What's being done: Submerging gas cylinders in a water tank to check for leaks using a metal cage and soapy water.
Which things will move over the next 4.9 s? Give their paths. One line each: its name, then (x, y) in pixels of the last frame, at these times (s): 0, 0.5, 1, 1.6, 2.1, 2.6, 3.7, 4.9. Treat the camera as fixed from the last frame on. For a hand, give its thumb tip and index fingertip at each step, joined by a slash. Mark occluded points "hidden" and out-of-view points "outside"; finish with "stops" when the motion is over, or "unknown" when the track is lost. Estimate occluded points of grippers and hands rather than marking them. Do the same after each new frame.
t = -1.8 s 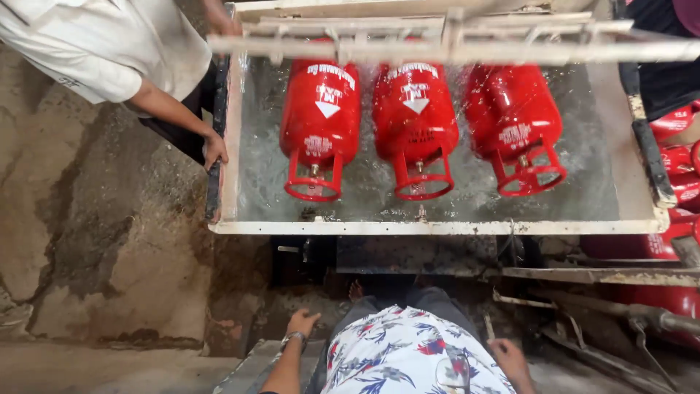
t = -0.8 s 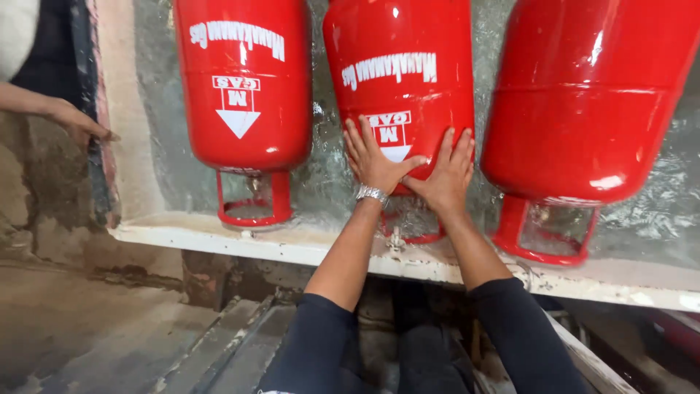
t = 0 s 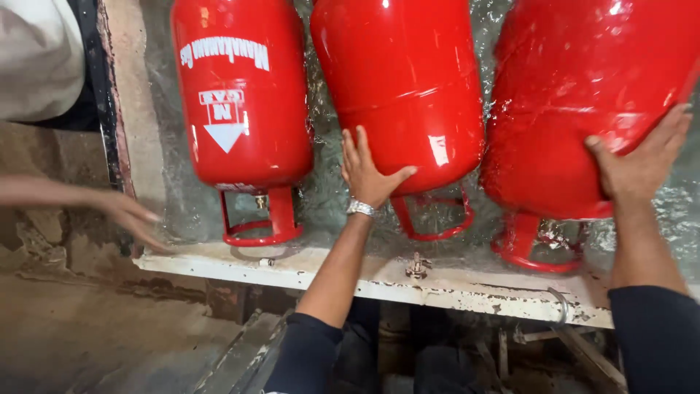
red gas cylinder: (399, 93) (386, 84) (345, 86) (278, 96) (218, 147) (158, 165) outside outside
red gas cylinder: (591, 104) (574, 109) (516, 108) (450, 97) (409, 113) (358, 114) (290, 106) (269, 99)
red gas cylinder: hidden hidden hidden hidden hidden hidden (496, 81) (548, 56)
left hand: (416, 170)/(357, 125) (397, 122)/(332, 102) (326, 148)/(301, 149) (293, 207)/(289, 195) (248, 226)/(260, 228) (222, 237)/(231, 237) (312, 200)/(257, 166) (256, 219)/(226, 235)
right hand: (587, 145)/(682, 113) (529, 178)/(609, 145) (482, 170)/(545, 124) (423, 168)/(472, 120) (411, 169)/(445, 120) (359, 174)/(385, 121) (344, 208)/(377, 171) (599, 187)/(564, 166)

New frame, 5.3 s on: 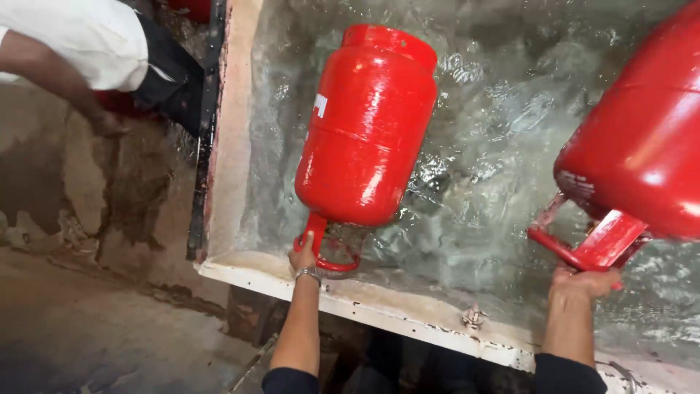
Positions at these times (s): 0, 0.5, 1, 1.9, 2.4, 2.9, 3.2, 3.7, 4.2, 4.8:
red gas cylinder: (366, 131) (352, 119) (333, 118) outside stops
red gas cylinder: (640, 137) (586, 133) (535, 125) (454, 107) (458, 94) (420, 99) (419, 104) (432, 109) (440, 99) (436, 92)
red gas cylinder: hidden hidden hidden outside outside outside outside (698, 152) (618, 125) (585, 105)
left hand: (311, 230)/(306, 237) (306, 233)/(311, 238) (284, 226)/(295, 226) (428, 240)/(432, 241) (402, 222)/(423, 223) (381, 215)/(398, 204) (377, 219)/(397, 216) (372, 230)/(396, 231) (391, 215)/(408, 223) (389, 211)/(406, 225)
right hand: (624, 270)/(612, 241) (555, 272)/(547, 264) (578, 286)/(553, 281) (610, 298)/(599, 295) outside outside outside/(685, 286) (653, 299)/(606, 281) (611, 280)/(573, 277) (590, 259)/(555, 257)

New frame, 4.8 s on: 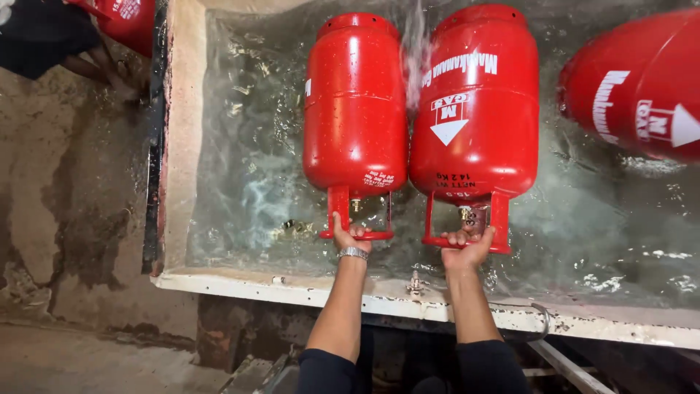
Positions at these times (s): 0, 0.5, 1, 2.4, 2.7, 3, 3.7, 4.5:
red gas cylinder: (355, 106) (327, 104) (307, 102) (323, 101) stops
red gas cylinder: (476, 106) (446, 97) (428, 100) (445, 75) stops
red gas cylinder: (640, 88) (640, 88) (640, 88) (640, 88) (640, 88) (640, 88) (640, 88) (606, 68)
left hand: (329, 214)/(346, 225) (308, 209)/(326, 218) (295, 207)/(312, 215) (463, 295)/(463, 281) (469, 286)/(468, 282) (470, 294)/(472, 290) (427, 273)/(413, 264) (420, 271)/(406, 269)
right hand: (498, 230)/(469, 231) (477, 220)/(451, 226) (458, 213)/(431, 223) (425, 342)/(438, 343) (430, 337)/(444, 336) (430, 338)/(442, 337) (557, 265)/(566, 261) (540, 194)/(550, 179)

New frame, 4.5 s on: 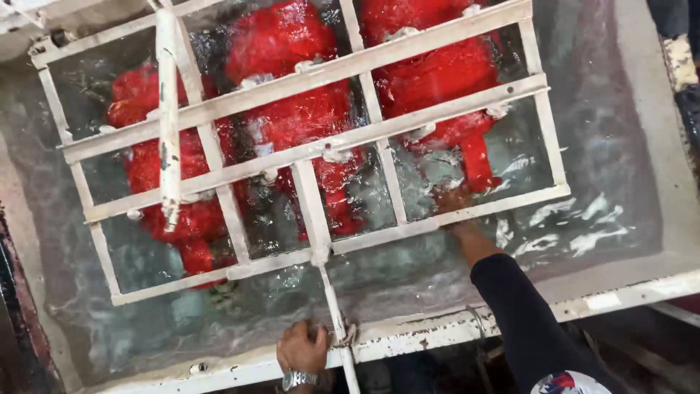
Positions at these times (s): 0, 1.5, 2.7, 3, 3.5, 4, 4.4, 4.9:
red gas cylinder: (293, 98) (293, 98) (299, 125) stops
red gas cylinder: (432, 63) (445, 84) (439, 90) stops
right hand: (427, 194)/(432, 175) (430, 230)/(435, 223) (321, 281)/(328, 272) (334, 280)/(341, 271) (351, 286)/(356, 275) (340, 276)/(346, 265) (345, 280)/(351, 266) (370, 318)/(387, 316)

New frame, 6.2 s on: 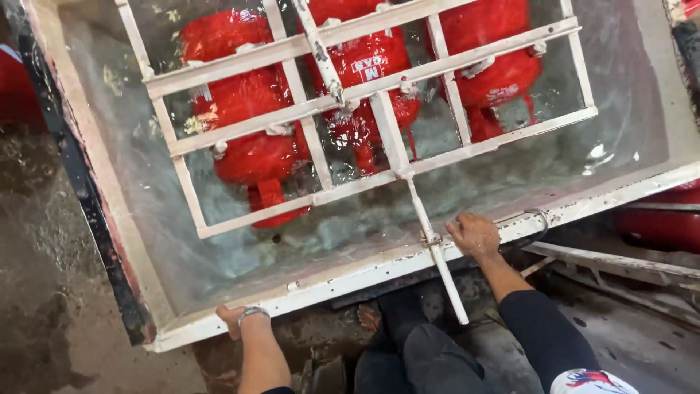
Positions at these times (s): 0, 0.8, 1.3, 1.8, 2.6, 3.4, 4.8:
red gas cylinder: (241, 101) (241, 101) (241, 101) (241, 101) (241, 101) (248, 114) (244, 126)
hooked metal rod: (540, 223) (542, 224) (531, 203) (480, 133) (398, 160) (245, 206) (435, 248)
right hand: (447, 224)/(460, 221) (533, 236)/(538, 233) (520, 157)/(513, 169) (590, 95)/(580, 133) (474, 135)/(444, 152) (238, 213)/(239, 217) (586, 272)/(533, 280)

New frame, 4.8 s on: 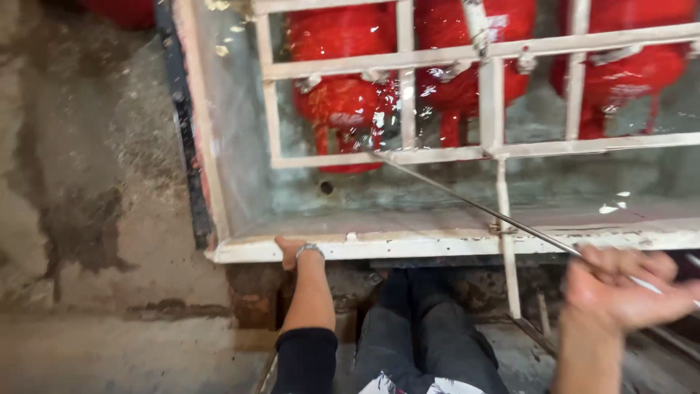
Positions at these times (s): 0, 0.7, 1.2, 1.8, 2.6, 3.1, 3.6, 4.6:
red gas cylinder: (345, 57) (328, 40) stops
red gas cylinder: (623, 33) (623, 33) (623, 33) (623, 33) hidden hidden (582, 36) (614, 10)
hooked metal rod: (525, 230) (647, 263) outside (616, 114) hidden hidden outside outside
left hand: (280, 234)/(298, 243) (372, 235)/(373, 242) (428, 221)/(431, 240) (435, 222)/(443, 243) (435, 225)/(447, 245) (434, 220)/(448, 239) (436, 217)/(446, 239) (429, 215)/(439, 234)
right hand: outside/(636, 290) outside outside (601, 101)/(589, 115) unknown

